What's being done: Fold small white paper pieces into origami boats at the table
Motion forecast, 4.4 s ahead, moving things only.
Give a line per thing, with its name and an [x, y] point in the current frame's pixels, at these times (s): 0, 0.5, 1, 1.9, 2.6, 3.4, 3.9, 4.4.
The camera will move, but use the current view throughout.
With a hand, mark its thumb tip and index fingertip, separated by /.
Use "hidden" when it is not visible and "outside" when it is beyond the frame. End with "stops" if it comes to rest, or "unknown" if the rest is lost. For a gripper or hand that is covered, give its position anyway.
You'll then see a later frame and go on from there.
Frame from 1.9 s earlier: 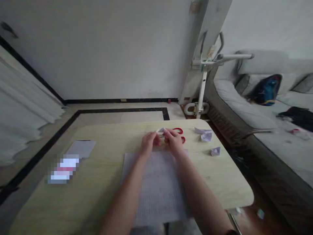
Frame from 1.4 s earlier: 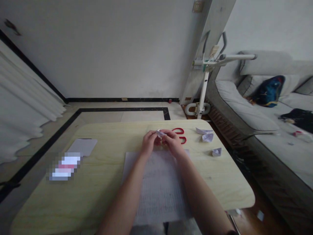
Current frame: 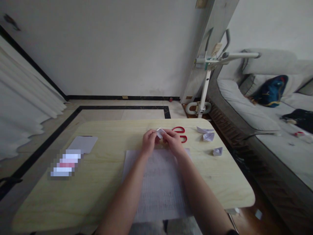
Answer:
left hand: [158, 133]/[158, 137] [158, 133]/[158, 136] [157, 133]/[158, 137] [158, 133]/[158, 138] [161, 131]/[161, 133] [161, 132]/[162, 132] stops
right hand: [162, 133]/[159, 132] [162, 133]/[159, 132] [162, 133]/[159, 132] [162, 133]/[159, 133] [166, 133]/[162, 130] [167, 133]/[164, 135] [168, 133]/[164, 134] [168, 134]/[166, 136]

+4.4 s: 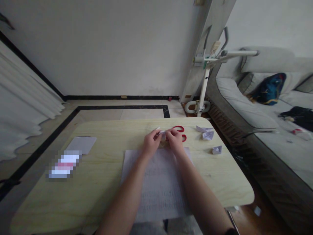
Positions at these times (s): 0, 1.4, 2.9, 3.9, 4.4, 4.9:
left hand: [162, 133]/[163, 132] [164, 131]/[165, 133] [163, 132]/[164, 136] [164, 133]/[164, 140] [163, 134]/[162, 140] [162, 135]/[161, 141]

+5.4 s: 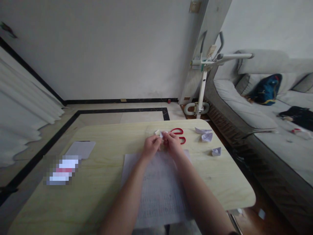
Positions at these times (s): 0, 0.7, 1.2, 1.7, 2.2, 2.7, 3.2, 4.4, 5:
left hand: [161, 139]/[160, 145] [162, 139]/[163, 142] [163, 136]/[163, 140] [165, 137]/[165, 141] [165, 137]/[165, 141] [165, 137]/[164, 143] [164, 137]/[164, 142] [164, 137]/[163, 142] [163, 135]/[164, 139]

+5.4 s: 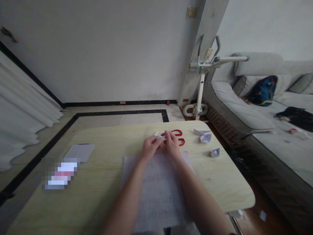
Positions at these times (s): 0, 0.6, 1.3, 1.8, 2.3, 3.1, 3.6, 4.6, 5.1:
left hand: [163, 138]/[162, 144] [162, 136]/[161, 144] [163, 139]/[161, 145] [163, 137]/[161, 144] [164, 139]/[164, 145] [162, 138]/[161, 144] [162, 137]/[161, 144] [158, 135]/[158, 143] [158, 134]/[159, 143]
right hand: [166, 131]/[162, 136] [165, 131]/[161, 137] [166, 131]/[162, 134] [166, 131]/[162, 134] [168, 130]/[163, 134] [166, 131]/[161, 136] [166, 131]/[161, 136] [162, 136]/[162, 139] [166, 134]/[165, 140]

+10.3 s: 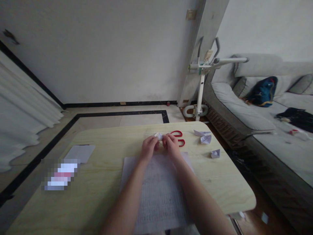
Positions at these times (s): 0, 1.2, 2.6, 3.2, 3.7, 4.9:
left hand: [158, 138]/[158, 146] [159, 136]/[159, 140] [159, 137]/[157, 133] [158, 136]/[158, 134] [160, 137]/[158, 136] [157, 137]/[158, 133]
right hand: [163, 136]/[165, 143] [161, 135]/[161, 137] [161, 136]/[161, 136] [161, 135]/[160, 135] stops

